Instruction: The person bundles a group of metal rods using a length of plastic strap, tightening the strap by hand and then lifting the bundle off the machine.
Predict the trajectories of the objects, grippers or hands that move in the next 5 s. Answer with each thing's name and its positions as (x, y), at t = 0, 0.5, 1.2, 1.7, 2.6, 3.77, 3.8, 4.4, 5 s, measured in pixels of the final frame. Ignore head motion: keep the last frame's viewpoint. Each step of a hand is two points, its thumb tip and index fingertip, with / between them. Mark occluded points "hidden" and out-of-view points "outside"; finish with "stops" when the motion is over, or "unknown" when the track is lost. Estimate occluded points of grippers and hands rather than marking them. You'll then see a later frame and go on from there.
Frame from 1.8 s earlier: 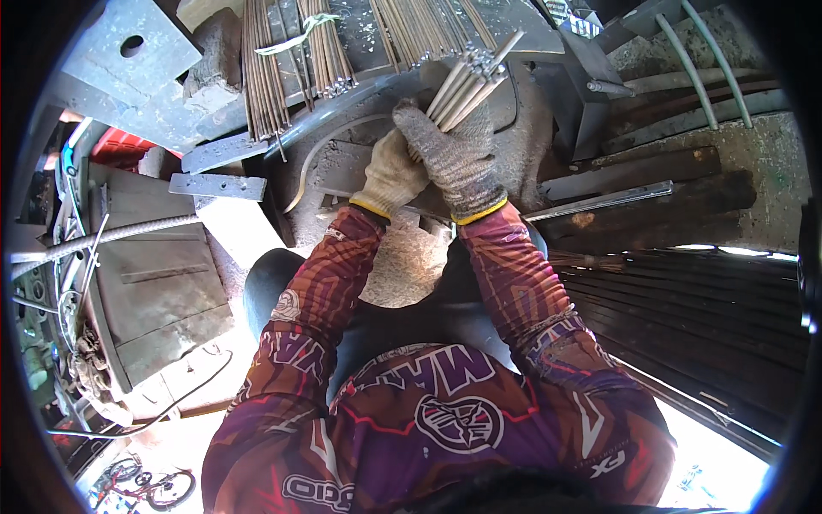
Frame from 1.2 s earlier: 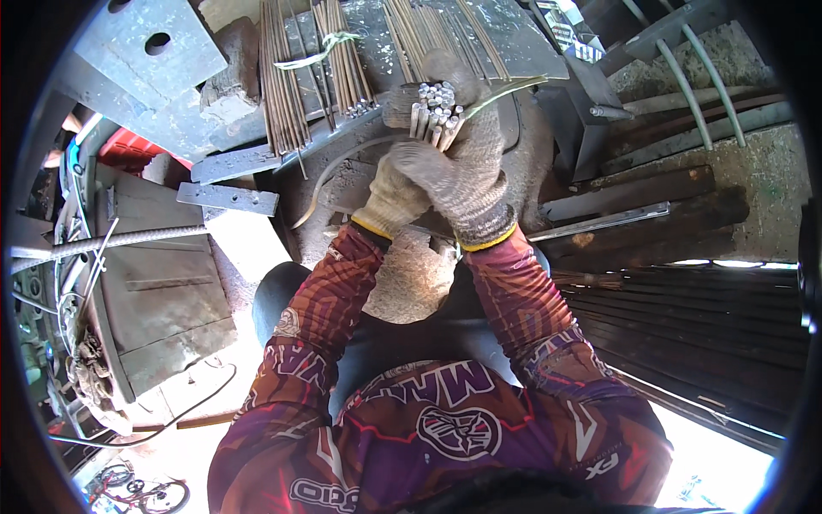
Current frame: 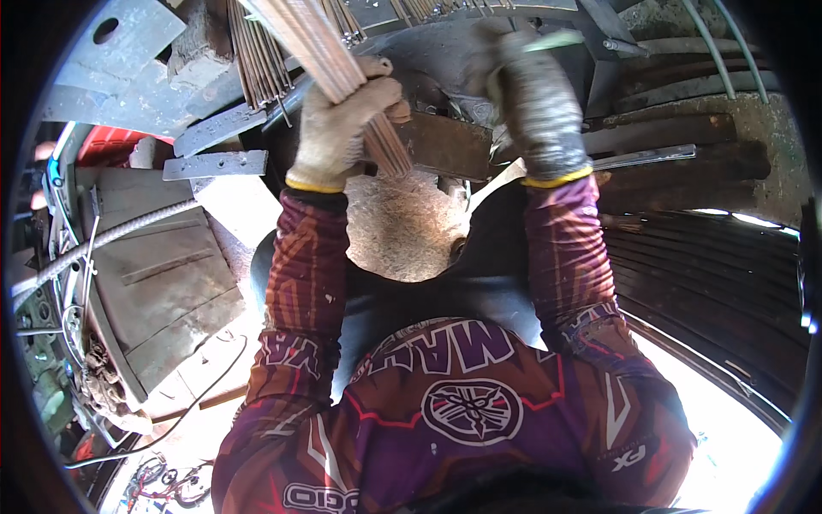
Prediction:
large bundle of metal rods: (342, 84) (306, 134) (317, 122) (319, 117) (304, 128) (277, 139) (278, 137) (278, 132) (290, 130)
green plastic strap: (539, 45) (474, 98) (394, 176) stops
single metal rod: hidden hidden hidden outside (364, 135) hidden hidden hidden hidden
left hand: (385, 88)/(381, 70) (356, 147)/(350, 127) (365, 145)/(361, 126) (363, 137)/(364, 118) (323, 120)/(347, 91) (297, 128)/(299, 111) (300, 128)/(302, 112) (303, 129)/(304, 113) (316, 125)/(319, 108)
right hand: (490, 49)/(486, 64) (378, 155)/(383, 105) (412, 15)/(405, 26) (420, 15)/(410, 21) (420, 219)/(417, 210) (427, 16)/(432, 32) (428, 13)/(430, 26) (428, 15)/(421, 25) (428, 10)/(409, 25)

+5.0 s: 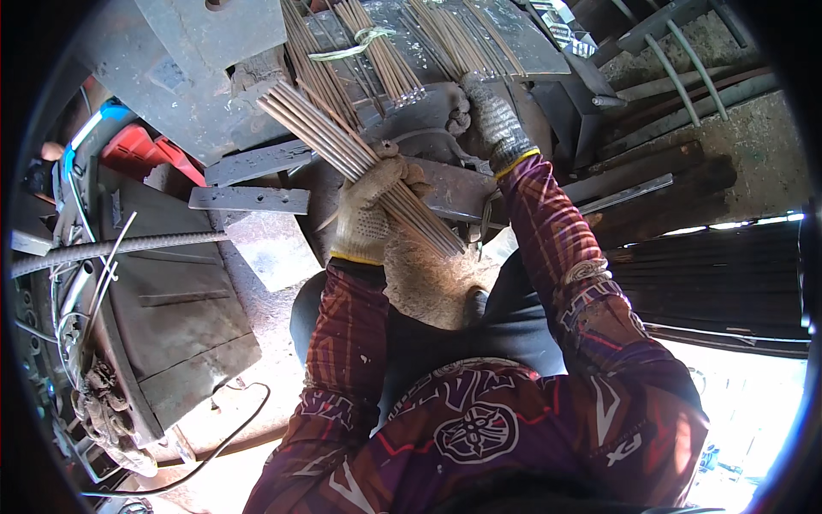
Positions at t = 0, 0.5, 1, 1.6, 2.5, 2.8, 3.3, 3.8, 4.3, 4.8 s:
large bundle of metal rods: (362, 167) (364, 164) (365, 164) (379, 170) (360, 168) stops
small handful of metal rods: (447, 45) (429, 98) (381, 138) hidden hidden hidden hidden hidden hidden hidden
single metal rod: hidden hidden hidden hidden (415, 187) (458, 210) (570, 109) (498, 38) hidden hidden
left hand: (390, 165)/(390, 151) (393, 155)/(397, 140) (387, 159)/(389, 140) (404, 163)/(404, 139) (370, 155)/(382, 140) (374, 157)/(370, 136) (362, 156)/(353, 138) (360, 167)/(354, 144) (366, 163)/(363, 143) (373, 163)/(368, 142)
right hand: (465, 77)/(449, 88) (469, 163)/(458, 177) (454, 227)/(454, 224) (462, 219)/(450, 237) (465, 219)/(465, 224) (516, 242)/(509, 250) (607, 161)/(602, 166) (495, 70)/(501, 80) (473, 83)/(493, 69) (478, 77)/(486, 76)

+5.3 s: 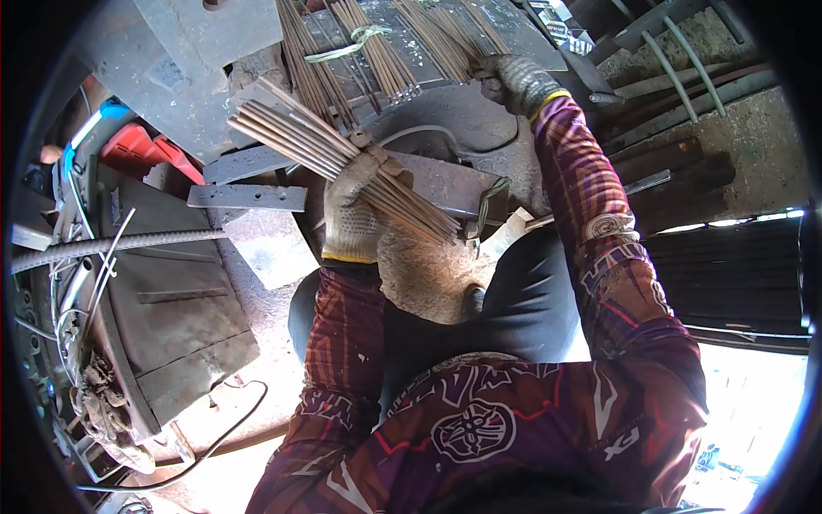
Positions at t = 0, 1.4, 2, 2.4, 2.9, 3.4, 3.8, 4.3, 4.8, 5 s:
large bundle of metal rods: (349, 167) (352, 169) (357, 168) (357, 167) (371, 162) (365, 167) (376, 173) (395, 174) (378, 171) (375, 172)
a few thin metal rods: (455, 36) (404, 155) hidden hidden hidden hidden hidden hidden hidden hidden
single metal rod: hidden hidden hidden hidden hidden hidden (380, 125) (449, 52) (521, 74) (533, 60)
left hand: (368, 160)/(366, 136) (366, 155)/(381, 132) (375, 159)/(385, 142) (374, 159)/(386, 147) (402, 169)/(409, 153) (393, 168)/(398, 146) (401, 177)/(404, 158) (431, 197)/(431, 177) (405, 189)/(406, 166) (409, 190)/(409, 166)
right hand: (483, 84)/(476, 67) (466, 222)/(457, 217) (464, 230)/(456, 213) (470, 154)/(461, 128) (339, 111)/(346, 89) (335, 105)/(340, 86) (328, 74)/(332, 57) outside (560, 68)/(555, 62) (565, 68)/(568, 64)

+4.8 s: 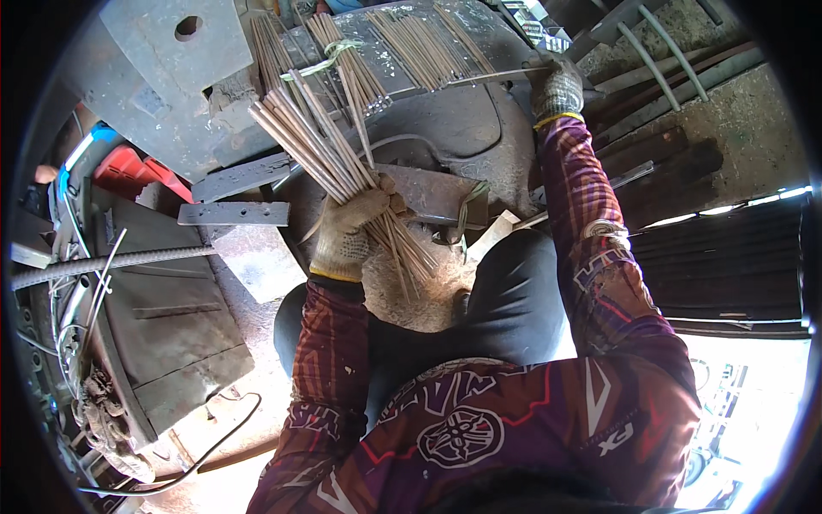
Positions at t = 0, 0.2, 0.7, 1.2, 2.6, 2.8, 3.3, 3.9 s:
large bundle of metal rods: (349, 182) (346, 184) (349, 183) (346, 179) (416, 128) (404, 131) (412, 128) (389, 133)
single metal rod: (495, 76) (506, 60) (461, 44) hidden hidden hidden hidden hidden
left hand: (376, 198)/(376, 176) (380, 200)/(379, 176) (383, 195)/(385, 174) (379, 187)/(378, 168) (429, 158)/(416, 135) (422, 161)/(410, 137) (424, 157)/(413, 132) (418, 165)/(409, 136)
right hand: (533, 66)/(528, 61) (539, 66)/(541, 62) (499, 67)/(506, 71) (460, 63)/(471, 57) (385, 140)/(409, 76) (379, 148)/(387, 94) (385, 144)/(404, 80) (395, 147)/(401, 78)

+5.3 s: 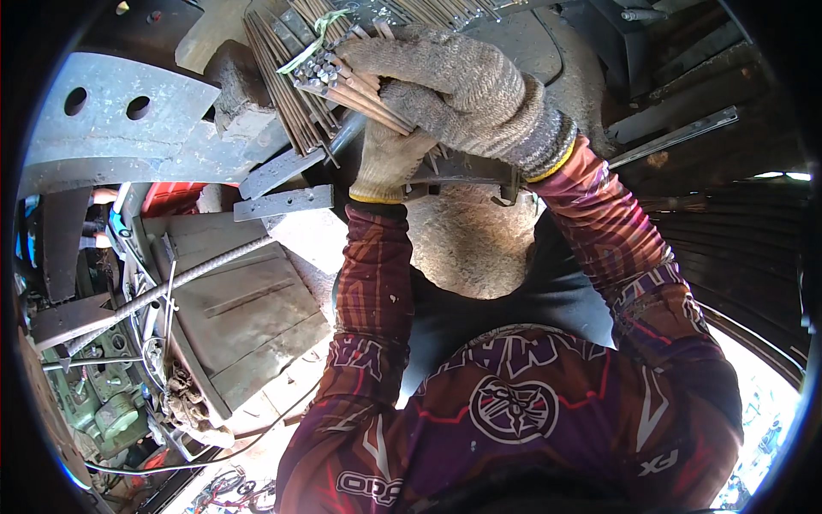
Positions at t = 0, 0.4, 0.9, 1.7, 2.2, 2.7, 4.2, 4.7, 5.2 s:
large bundle of metal rods: (375, 109) (384, 103) (368, 106) (361, 105) (376, 108) (389, 101) (360, 119) stops
left hand: (447, 123)/(423, 80) (440, 112)/(423, 95) (438, 116)/(414, 86) (443, 121)/(423, 91) (449, 126)/(436, 101) (448, 125)/(439, 103) (425, 116)/(410, 110) (425, 121)/(413, 114) (411, 114)/(401, 110)
right hand: (384, 98)/(343, 57) (430, 69)/outside (386, 98)/(358, 46) (372, 95)/(324, 57) (376, 88)/(343, 59) (385, 72)/(374, 19) (459, 44)/(472, 20) (444, 30)/(445, 27) (437, 29)/(440, 25)

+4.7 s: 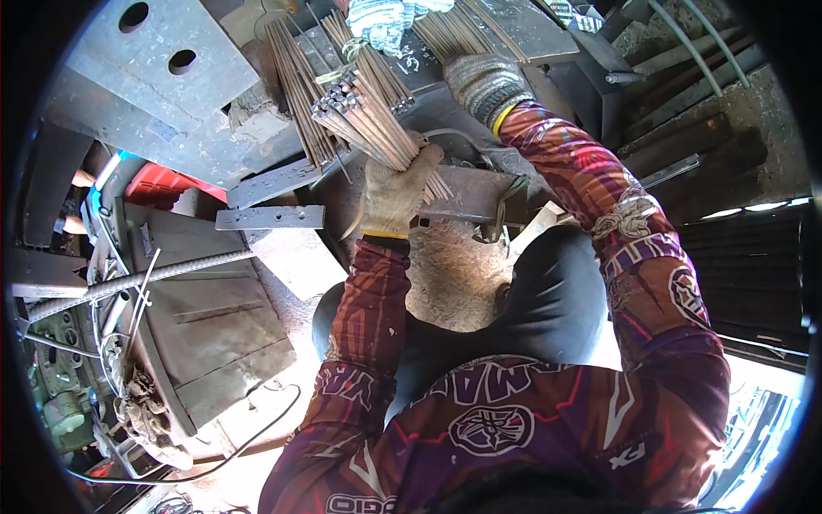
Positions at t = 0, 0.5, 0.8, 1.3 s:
left hand: (438, 152)/(427, 145) (424, 145)/(414, 139) stops
right hand: (462, 75)/(462, 72) (456, 73)/(457, 70) (462, 82)/(476, 78) (473, 69)/(482, 64)

